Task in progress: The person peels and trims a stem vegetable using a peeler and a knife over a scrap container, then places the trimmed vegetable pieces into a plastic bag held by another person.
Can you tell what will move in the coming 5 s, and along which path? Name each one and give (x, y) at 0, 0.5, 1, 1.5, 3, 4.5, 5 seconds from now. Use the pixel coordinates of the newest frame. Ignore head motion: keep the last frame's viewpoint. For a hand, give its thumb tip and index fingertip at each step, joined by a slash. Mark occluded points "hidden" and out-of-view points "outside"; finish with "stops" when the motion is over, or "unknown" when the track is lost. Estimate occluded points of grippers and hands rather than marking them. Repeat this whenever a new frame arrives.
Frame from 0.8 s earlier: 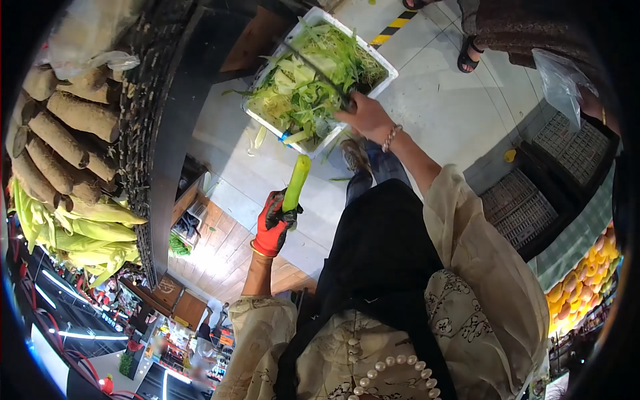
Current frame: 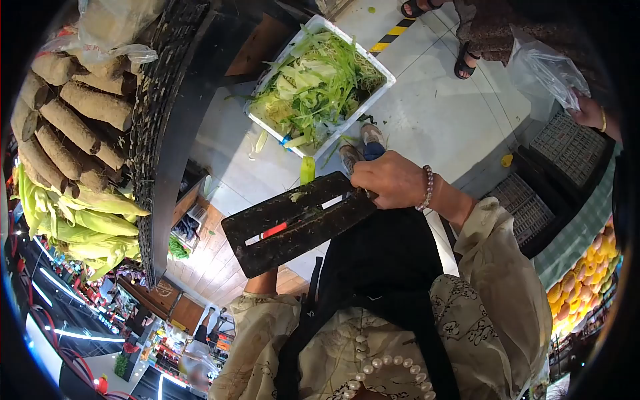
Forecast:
black slotted peeler knife: (298, 221) (357, 150) (311, 161) (293, 251) (337, 178) (288, 315) (298, 304)
green peeled celtuce stem: (307, 172) (304, 192) (279, 210) (287, 201) (205, 242) (284, 241) (303, 240)
left hand: (298, 229)/(289, 203) (310, 215)/(316, 184) (288, 228)/(285, 187) (285, 242)/(284, 209) (237, 256)/(222, 230) (300, 299)/(303, 246) (315, 305)/(304, 256)
right hand: (367, 192)/(359, 184) (402, 176)/(404, 165) (360, 207)/(364, 195) (377, 225)/(373, 215) (355, 240)/(363, 234) (382, 311)/(382, 309) (387, 298)/(382, 297)

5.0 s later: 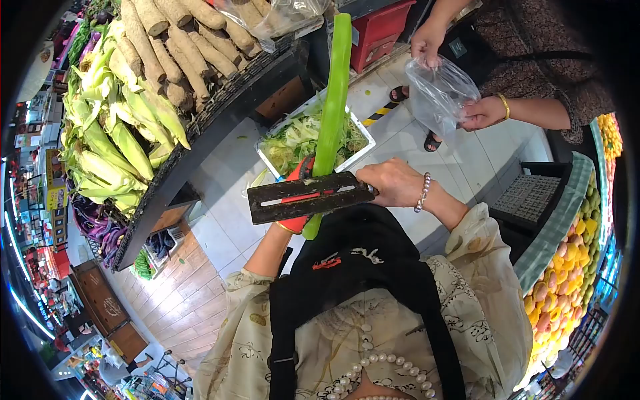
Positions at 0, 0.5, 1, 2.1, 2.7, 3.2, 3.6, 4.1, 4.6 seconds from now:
black slotted peeler knife: (307, 197) (307, 204) (298, 201) (314, 114) (410, 96) (463, 199) (469, 197) (467, 204) (411, 216)
green peeled celtuce stem: (331, 128) (335, 122) (334, 162) (308, 185) (376, 146) (418, 117) (428, 112) (470, 103) (470, 103)
left hand: (325, 183)/(322, 156) (326, 179)/(325, 157) (316, 187)/(315, 159) (311, 206)/(310, 178) (375, 165)/(367, 116) (433, 97)/(431, 99) (437, 83)/(436, 92) (447, 86)/(440, 101) (308, 185)/(305, 176)
right hand: (370, 195)/(367, 183) (369, 192)/(366, 183) (359, 165)/(353, 159) (326, 174)/(330, 152) (375, 153)/(392, 129) (438, 224)/(445, 222) (446, 220)/(450, 222) (444, 228)/(447, 230) (422, 243)/(428, 239)

